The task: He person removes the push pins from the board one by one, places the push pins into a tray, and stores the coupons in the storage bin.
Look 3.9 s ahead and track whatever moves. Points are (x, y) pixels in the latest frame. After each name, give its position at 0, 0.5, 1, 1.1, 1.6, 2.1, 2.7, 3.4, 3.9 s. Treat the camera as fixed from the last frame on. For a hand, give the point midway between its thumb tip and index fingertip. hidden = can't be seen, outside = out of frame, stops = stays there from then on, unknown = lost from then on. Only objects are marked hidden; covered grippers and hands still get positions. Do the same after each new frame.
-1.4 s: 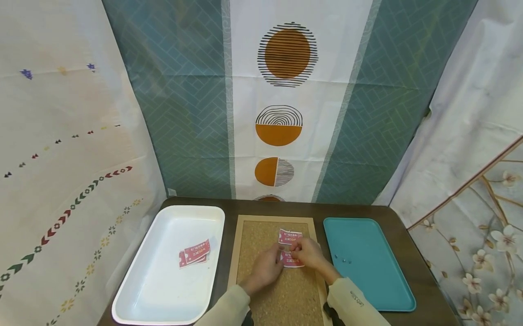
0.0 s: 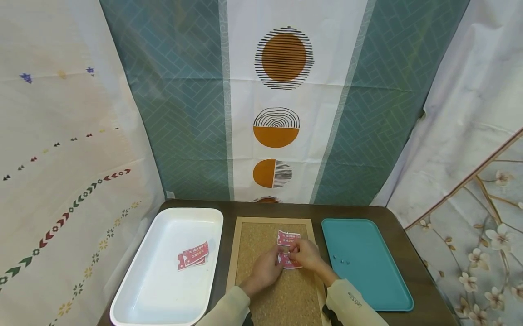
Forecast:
pink coupon: (289, 261) (289, 261) (290, 261) (290, 261) (288, 255) (283, 252) (279, 250) (273, 246) (270, 243)
small push pin: (288, 254) (288, 254) (289, 254) (289, 253) (292, 249) (295, 250) (298, 250) (303, 252) (307, 251)
right hand: (287, 255) (287, 256) (288, 256) (289, 256) (291, 251) (295, 252) (296, 252) (302, 252) (306, 252)

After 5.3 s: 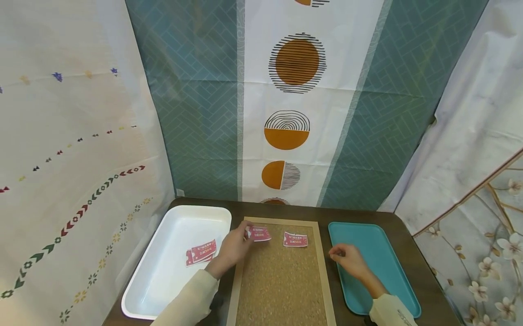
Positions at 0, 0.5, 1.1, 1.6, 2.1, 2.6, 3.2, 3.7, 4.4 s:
pink coupon: (258, 234) (252, 234) (240, 234) (231, 233) (222, 232) (213, 234) (207, 242) (208, 246) (208, 246)
small push pin: (329, 254) (332, 256) (336, 258) (339, 260) (341, 261) (342, 262) (342, 263) (343, 262) hidden
left hand: (251, 232) (244, 231) (231, 232) (221, 233) (210, 234) (201, 237) (194, 244) (196, 240) (214, 229)
right hand: (328, 256) (331, 258) (334, 260) (338, 261) (340, 263) (341, 264) (341, 265) (342, 262) (334, 254)

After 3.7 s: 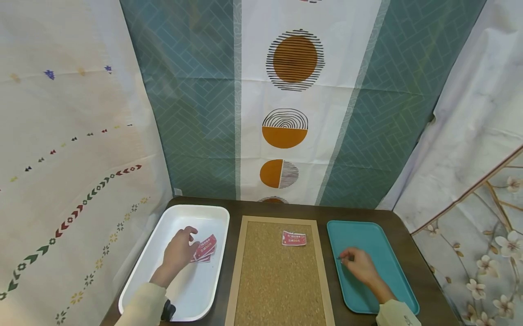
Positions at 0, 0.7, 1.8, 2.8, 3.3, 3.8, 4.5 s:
left hand: (194, 240) (212, 229) (239, 225) (258, 229) (266, 232) (271, 235) (277, 237)
right hand: (340, 261) (333, 253) (315, 245) (304, 241) (302, 239) (300, 237) (293, 235)

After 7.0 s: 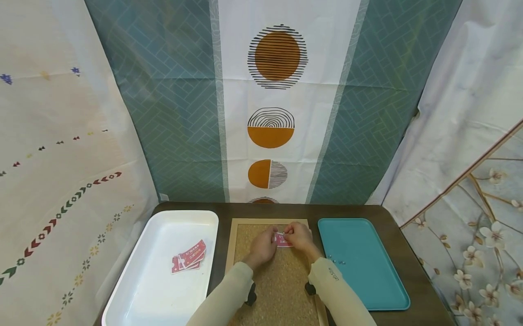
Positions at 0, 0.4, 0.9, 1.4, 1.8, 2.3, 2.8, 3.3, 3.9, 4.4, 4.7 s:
pink coupon: (284, 240) (284, 240) (284, 240) (285, 240) (284, 240) (279, 240) (274, 239) (268, 236) (262, 232) (256, 229) (253, 229)
small push pin: (284, 235) (284, 235) (284, 235) (285, 235) (285, 235) (290, 231) (292, 234) (295, 237) (297, 238) (300, 239) (303, 241)
left hand: (274, 237) (274, 237) (274, 237) (274, 237) (274, 237) (269, 236) (263, 235) (257, 232) (251, 228) (244, 226) (240, 226)
right hand: (282, 235) (282, 235) (282, 235) (282, 234) (281, 235) (289, 232) (290, 236) (294, 239) (295, 240) (298, 241) (300, 242)

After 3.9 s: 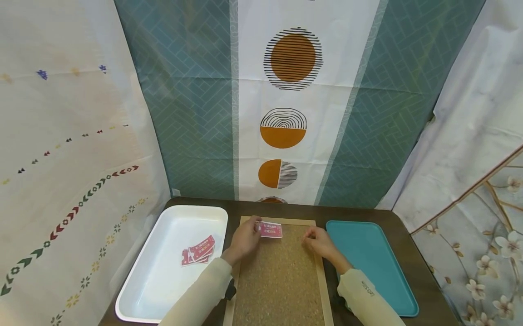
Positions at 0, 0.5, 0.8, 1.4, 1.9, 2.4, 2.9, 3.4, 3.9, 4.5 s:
pink coupon: (270, 230) (264, 227) (262, 227) (255, 225) (244, 227) (229, 227) (215, 228) (208, 234) (204, 239) (201, 242)
small push pin: (305, 238) (307, 240) (311, 241) (316, 241) (319, 245) (321, 247) (324, 248) (328, 249) (331, 252) (337, 257)
left hand: (259, 226) (253, 224) (249, 223) (242, 222) (231, 224) (214, 226) (200, 229) (193, 234) (189, 238) (186, 242)
right hand: (303, 240) (306, 242) (308, 243) (313, 244) (316, 245) (320, 248) (322, 248) (326, 249) (329, 251) (334, 255)

